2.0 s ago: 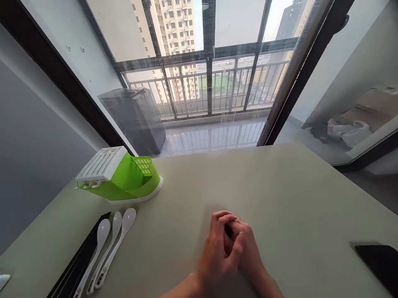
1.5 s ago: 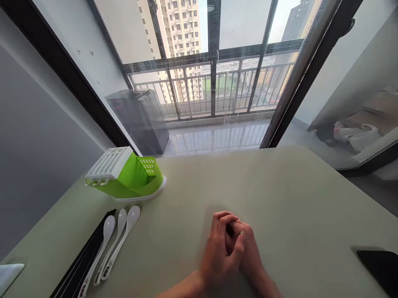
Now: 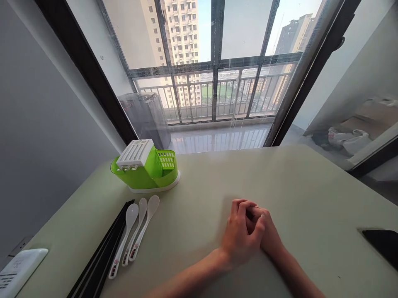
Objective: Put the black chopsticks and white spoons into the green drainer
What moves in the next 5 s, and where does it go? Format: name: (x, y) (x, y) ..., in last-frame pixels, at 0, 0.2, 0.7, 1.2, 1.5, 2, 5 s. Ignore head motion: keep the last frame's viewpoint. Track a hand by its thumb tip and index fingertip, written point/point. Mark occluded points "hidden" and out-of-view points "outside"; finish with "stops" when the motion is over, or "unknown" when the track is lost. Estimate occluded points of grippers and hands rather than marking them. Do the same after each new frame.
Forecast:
pair of black chopsticks: (107, 251) (107, 251) (107, 251) (107, 251) (107, 251) (107, 251) (185, 217)
pair of black chopsticks: (101, 251) (101, 251) (101, 251) (101, 251) (101, 251) (101, 251) (182, 215)
left hand: (262, 220)/(259, 208) (262, 221)/(259, 208) (262, 220)/(259, 208) (263, 220)/(260, 208) (263, 220)/(260, 208) (262, 224)/(258, 208) (190, 235)/(186, 239)

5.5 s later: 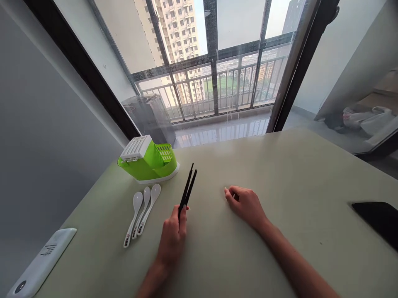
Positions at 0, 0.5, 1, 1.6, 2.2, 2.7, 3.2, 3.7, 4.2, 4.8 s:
green utensil drainer: (149, 161) (149, 161) (149, 161) (149, 161) (149, 161) (149, 161) (149, 161) (149, 161) (151, 160) (170, 157)
pair of black chopsticks: (186, 195) (198, 198) (206, 200) (201, 217) stops
pair of black chopsticks: (185, 194) (197, 198) (205, 199) (199, 216) stops
white spoon: (150, 207) (150, 207) (150, 207) (150, 207) (160, 196) (193, 187) (247, 184) (247, 210) (251, 222) (251, 225)
white spoon: (142, 210) (142, 210) (142, 210) (142, 210) (155, 198) (191, 188) (244, 184) (245, 210) (244, 218) (245, 221)
white spoon: (134, 217) (134, 217) (134, 217) (134, 217) (150, 198) (189, 190) (243, 186) (243, 211) (242, 219) (243, 223)
left hand: (186, 209)/(189, 212) (195, 214)/(193, 210) (202, 217)/(200, 212) (150, 214)/(133, 208) (156, 210)/(152, 205) (190, 202)/(190, 194) (241, 207)/(246, 202) (250, 214)/(244, 193) (141, 156)/(133, 147) (165, 149)/(164, 141)
right hand: (226, 190)/(234, 203) (225, 190)/(235, 203) (226, 190)/(235, 202) (225, 190)/(235, 203) (225, 190)/(235, 202) (225, 187)/(231, 199) (237, 179)/(238, 173) (241, 178)/(235, 177) (235, 184)/(228, 183) (235, 189)/(226, 189)

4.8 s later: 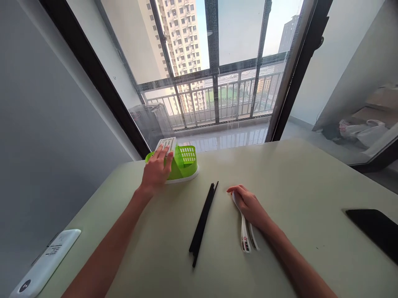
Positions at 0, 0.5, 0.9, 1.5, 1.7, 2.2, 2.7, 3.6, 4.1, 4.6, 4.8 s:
green utensil drainer: (174, 162) (215, 156) (226, 155) stops
pair of black chopsticks: (203, 222) (203, 222) (203, 222) (203, 222) (203, 222) (203, 222) (203, 222) (203, 222) (215, 223) (214, 221) (213, 215)
single black chopstick: (205, 226) (205, 226) (205, 226) (205, 226) (205, 226) (205, 226) (205, 226) (205, 226) (216, 231) (213, 230) (209, 227)
white spoon: (251, 228) (250, 229) (250, 228) (244, 216) stops
white spoon: (245, 224) (240, 221) (239, 218) (194, 223) stops
white spoon: (243, 225) (235, 224) (232, 222) (230, 232) stops
left hand: (172, 154)/(170, 147) (224, 146)/(218, 139) (237, 150)/(233, 139) (187, 186)/(186, 195) (189, 193)/(186, 202) (188, 194)/(186, 203) stops
right hand: (235, 194)/(227, 193) (236, 194)/(227, 194) (236, 193)/(228, 195) (243, 183)/(240, 183) (243, 183)/(241, 183) (244, 183)/(244, 182) (207, 203)/(217, 211) (207, 200)/(212, 203) (212, 195)/(216, 194) (212, 191)/(215, 195) (209, 188)/(212, 191)

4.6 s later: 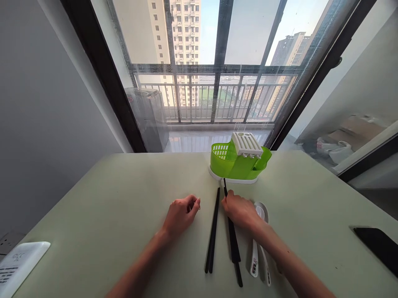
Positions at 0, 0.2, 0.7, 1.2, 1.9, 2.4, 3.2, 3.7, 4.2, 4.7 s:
pair of black chopsticks: (233, 233) (232, 227) (226, 218) (228, 227) (235, 170) (232, 173) (233, 172) (236, 128) (228, 140) (225, 140)
single black chopstick: (234, 246) (232, 243) (224, 238) (219, 243) stops
left hand: (200, 201)/(197, 211) (200, 201)/(197, 211) (201, 201)/(198, 212) (201, 201)/(198, 212) (195, 195)/(209, 203) (191, 194)/(198, 209) (199, 198)/(207, 203) (188, 189)/(196, 194) stops
right hand: (227, 198)/(229, 202) (226, 195)/(226, 198) (222, 193)/(223, 198) (224, 198)/(228, 210) (241, 163)/(236, 172) (237, 166)/(232, 175) (248, 156)/(246, 167) (242, 111)/(246, 118) (231, 128)/(234, 128) (216, 191)/(220, 195)

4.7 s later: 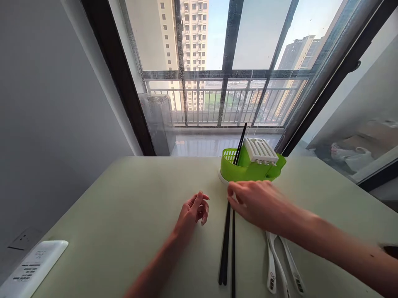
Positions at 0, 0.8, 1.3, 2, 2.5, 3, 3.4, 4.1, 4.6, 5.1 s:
single black chopstick: (234, 252) (234, 252) (236, 251) (245, 203) (239, 138) (236, 145) (241, 145) stops
pair of black chopsticks: (225, 243) (225, 243) (225, 243) (225, 243) (225, 243) (225, 243) (225, 243) (233, 227) (221, 184) (223, 183)
left hand: (202, 192)/(209, 201) (206, 195)/(211, 204) (208, 196)/(212, 205) (208, 197)/(212, 205) (208, 197)/(212, 206) (208, 197)/(213, 206) (209, 197)/(213, 206) (210, 198)/(214, 205) (216, 204)/(223, 205) (218, 207)/(225, 207)
right hand: (231, 196)/(235, 201) (237, 209)/(239, 209) (234, 211)/(239, 219) (241, 173)/(246, 182) (241, 125)/(244, 132) (236, 126)/(241, 117) (229, 209)/(234, 214) (220, 197)/(224, 206) (221, 166)/(221, 177) (225, 165)/(221, 175)

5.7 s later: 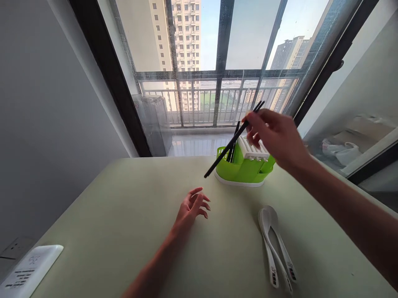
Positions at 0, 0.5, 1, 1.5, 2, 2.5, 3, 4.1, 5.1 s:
white spoon: (280, 243) (280, 243) (280, 243) (280, 243) (284, 237) (264, 149) (232, 154) (235, 160) (235, 160)
white spoon: (274, 250) (274, 250) (274, 250) (274, 250) (274, 250) (274, 250) (274, 250) (274, 250) (280, 244)
left hand: (203, 194)/(204, 190) (199, 191)/(201, 192) (200, 191)/(204, 195) (204, 194)/(209, 200) stops
right hand: (244, 116)/(243, 128) (231, 121)/(235, 130) (240, 124)/(241, 120) (269, 205)/(260, 199) (268, 206)/(270, 212) (268, 127)/(268, 128) (238, 149)/(236, 152) (264, 218)/(255, 215) (274, 214)/(267, 215)

